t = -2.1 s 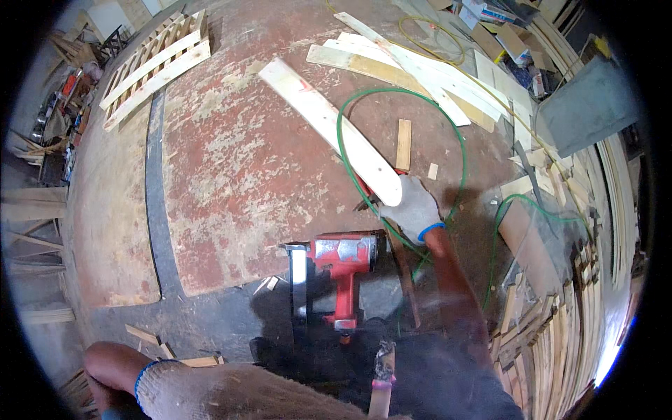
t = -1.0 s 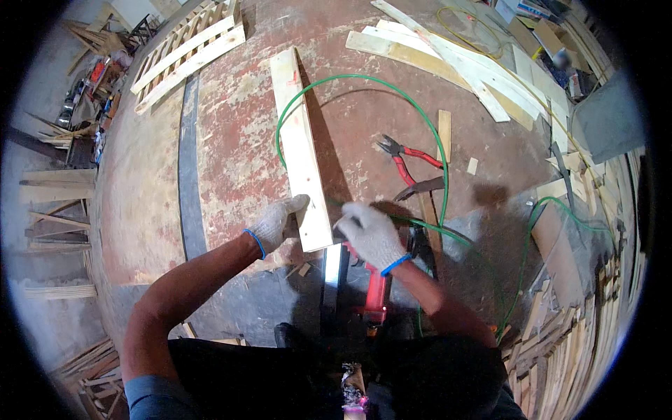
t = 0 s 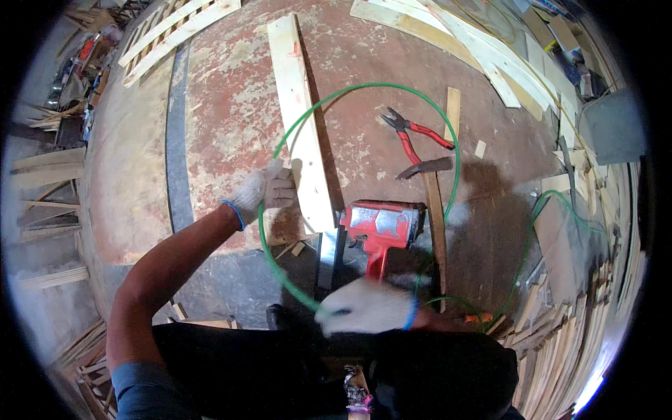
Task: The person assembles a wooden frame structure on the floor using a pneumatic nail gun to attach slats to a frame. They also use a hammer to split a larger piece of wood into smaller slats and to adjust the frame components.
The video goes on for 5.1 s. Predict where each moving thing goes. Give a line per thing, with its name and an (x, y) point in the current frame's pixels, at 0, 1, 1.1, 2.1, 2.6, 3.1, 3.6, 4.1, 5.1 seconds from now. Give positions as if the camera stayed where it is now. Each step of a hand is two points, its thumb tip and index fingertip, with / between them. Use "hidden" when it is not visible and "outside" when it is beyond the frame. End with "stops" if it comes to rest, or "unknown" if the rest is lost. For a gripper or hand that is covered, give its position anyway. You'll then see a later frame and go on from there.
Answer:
pale plank with red mark: (298, 118) (304, 110) (300, 109) (237, 210) (232, 209) (235, 231) (238, 228) (236, 231) (240, 243)
green air hose: (383, 85) (418, 89) stops
wooden-handled claw hammer: (436, 215) (435, 213) (434, 211) (444, 212) (383, 162) (348, 184) (353, 155) (347, 161) (335, 178)
left hand: (278, 161)/(291, 174) (327, 140)/(294, 125) (322, 138)/(294, 123) (238, 254)/(221, 229) (221, 243)/(219, 223) (225, 252)/(218, 246) (228, 257)/(220, 250) (227, 257)/(219, 250) (233, 269)/(227, 261)
right hand: (325, 326)/(325, 323) (424, 235)/(442, 220) (423, 234)/(438, 224) (437, 247)/(433, 235) (370, 226)/(370, 211) (341, 233)/(344, 230) (346, 182)/(352, 187) (342, 190)/(355, 190) (343, 206)/(352, 198)

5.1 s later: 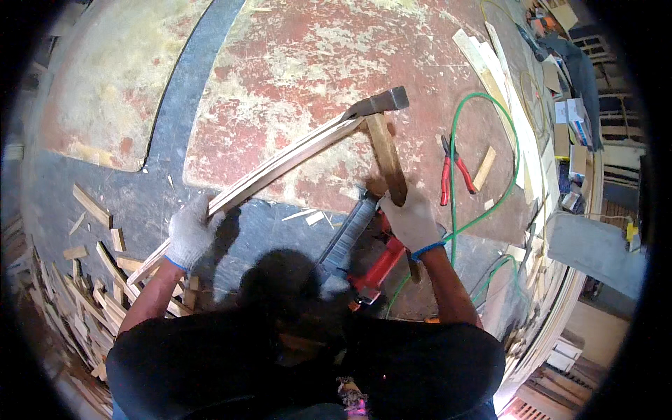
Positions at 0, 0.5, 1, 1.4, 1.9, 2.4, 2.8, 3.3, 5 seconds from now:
pale plank with red mark: (239, 185) (236, 179) (236, 191) (235, 193) (254, 171) (258, 164) (254, 173) (150, 112) hidden
pale knotty plank: hidden hidden hidden hidden hidden hidden (261, 192) hidden (256, 158)
wooden-handled claw hammer: (391, 168) (411, 161) (383, 174) (367, 182) (366, 171) (349, 176) (335, 196) (413, 224) (417, 181)
left hand: (219, 214)/(213, 201) (211, 220)/(202, 206) (222, 218)/(215, 204) (222, 221)/(214, 207) (213, 223)/(221, 190) (216, 224)/(226, 195) (224, 225)/(222, 207) (146, 69)/(151, 76) (260, 180)/(264, 157)
right hand: (386, 197)/(391, 192) (400, 197)/(405, 194) (381, 203)/(385, 206) (354, 215)/(359, 220) (361, 210)/(364, 214) (337, 216)/(340, 222) (304, 215)/(313, 231) (386, 226)/(383, 231) (397, 216)/(395, 216)

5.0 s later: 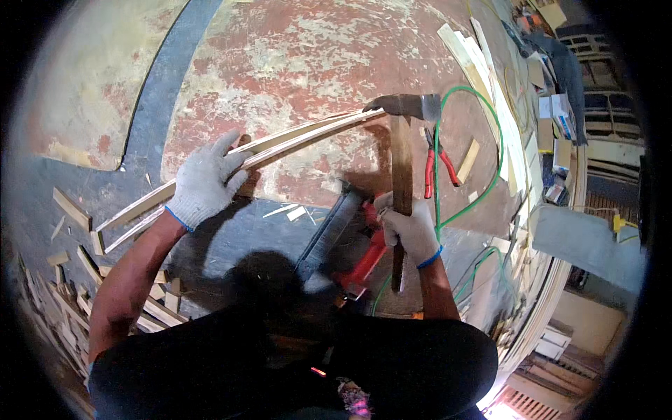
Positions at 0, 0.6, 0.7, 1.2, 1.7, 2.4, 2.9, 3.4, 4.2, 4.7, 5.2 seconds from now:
pale knotty plank: (236, 152) (238, 155) (237, 155) (233, 155) (241, 137) (257, 160) (259, 156) (245, 134) (254, 118) (245, 126) (247, 137)
pale knotty plank: (244, 165) (251, 164) (250, 164) (249, 164) (252, 154) (264, 177) (264, 174) (277, 197) stops
wooden-handled claw hammer: (402, 173) (404, 165) (401, 166) (393, 166) (374, 155) (375, 159) (381, 158) (356, 159) (436, 66) (380, 107) (426, 158)
left hand: (240, 175)/(244, 151) (243, 179)/(257, 146) (243, 179)/(257, 146) (242, 176)/(256, 145) (241, 160)/(247, 136) (245, 199)/(248, 173) (244, 182)/(249, 170) (232, 135)/(231, 139) (272, 139)/(266, 110) (271, 140)/(266, 109) (130, 237)/(133, 233)
right hand: (383, 209)/(380, 209) (393, 195)/(390, 195) (392, 195)/(389, 196) (382, 194)/(382, 198) (381, 179)/(386, 180) (384, 184)/(390, 186) (384, 192)/(386, 191) (375, 190)/(382, 186) (412, 100)/(421, 101) (391, 136)/(403, 135) (423, 186)/(426, 186)

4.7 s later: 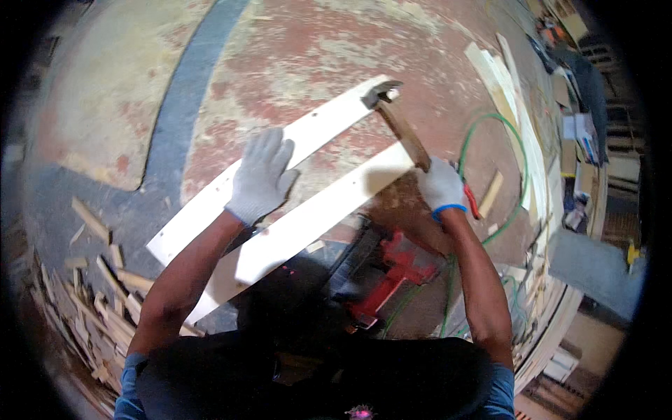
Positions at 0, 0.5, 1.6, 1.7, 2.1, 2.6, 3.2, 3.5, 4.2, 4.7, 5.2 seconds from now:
pale knotty plank: (268, 155) (271, 160) (362, 102) (364, 101) (364, 99) (378, 97) (372, 97) (328, 151) (305, 213) (326, 232) (418, 135)
pale knotty plank: (302, 225) (302, 225) (302, 225) (302, 225) (302, 225) (302, 225) (302, 225) (302, 225) (329, 216) (326, 241) (402, 134)
wooden-handled claw hammer: (407, 136) (450, 191) (357, 165) (370, 141) (367, 154) (444, 199) (470, 246) (469, 252) (473, 266) (478, 256) (478, 256)
left hand: (295, 170)/(290, 139) (151, 250)/(154, 246) (255, 165)/(266, 142) (255, 162)/(266, 139) (255, 161)/(265, 138) (284, 162)/(275, 123) (282, 150)/(270, 143) (225, 219)/(220, 210) (233, 261)/(232, 246) (202, 221)/(190, 204) (379, 216)/(376, 198)
right hand: (417, 169)/(428, 166) (445, 220)/(447, 219) (387, 188)/(389, 180) (390, 179)/(394, 173) (384, 187)/(390, 181) (438, 235)/(442, 231) (451, 261)/(446, 263) (453, 262)/(449, 264) (472, 252)/(483, 248) (455, 224)/(466, 217) (437, 225)/(436, 217)

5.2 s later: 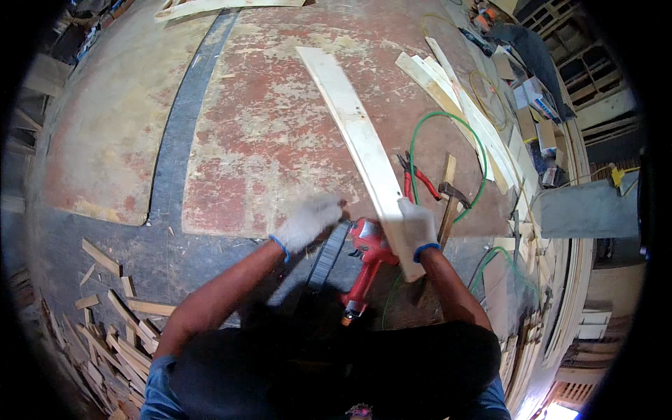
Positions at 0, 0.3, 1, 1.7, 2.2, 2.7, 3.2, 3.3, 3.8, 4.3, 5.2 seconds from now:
pale knotty plank: (362, 142) (376, 147) (365, 139) (245, 135) (243, 139) (247, 139) (260, 128) (258, 128) (261, 126) (249, 135) (253, 137)
pale knotty plank: (349, 145) (352, 137) (315, 120) stops
bunch of long wooden slats: hidden hidden hidden (159, 376) (172, 380) (146, 350) (176, 382) (180, 385) (171, 395) (164, 389) (113, 233)
left hand: (337, 207)/(335, 197) (353, 226)/(353, 217) (360, 240)/(364, 231) (153, 324)/(152, 319) (150, 353)/(146, 358) (115, 311)/(116, 309) (150, 369)/(152, 372) (160, 367)/(156, 371) (148, 373)/(141, 375) (145, 366)/(138, 369) (120, 250)/(112, 244)
right hand: (401, 212)/(398, 205) (393, 207)/(396, 208) (373, 213)/(374, 202) (293, 194)/(297, 195) (293, 209)/(293, 208) (298, 198)/(298, 199) (306, 196)/(308, 196) (307, 198)/(309, 196) (307, 195)/(312, 193) (297, 206)/(304, 211) (300, 206)/(311, 212)

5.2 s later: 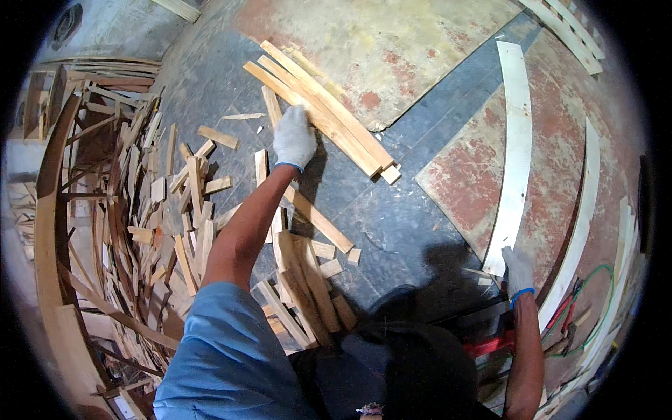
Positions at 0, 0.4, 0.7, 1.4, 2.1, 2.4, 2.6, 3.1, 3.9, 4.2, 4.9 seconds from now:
short brownish wood piece: (272, 107) (273, 115) (269, 137) (298, 142) stops
short pale wood batten: (276, 239) (276, 239) (276, 239) (276, 239) (276, 239) (270, 249) (255, 222) (446, 182) (468, 196) (485, 196) (470, 200)
left hand: (312, 128)/(307, 115) (280, 139)/(273, 133) (259, 153)/(270, 144) (242, 203)/(241, 197) (274, 249)/(277, 253) (277, 242)/(280, 247) (260, 208)/(269, 211) (436, 172)/(434, 177) (448, 186)/(448, 183) (465, 226)/(484, 213) (479, 220)/(486, 197)
right hand: (506, 248)/(504, 258) (501, 247)/(501, 255) (503, 249)/(501, 254) (506, 249)/(505, 255) (510, 247)/(511, 259) (507, 249)/(511, 261) (506, 251)/(508, 261) (499, 254)/(496, 253) (490, 248)/(490, 242) (489, 247)/(489, 243) (506, 237)/(508, 234)

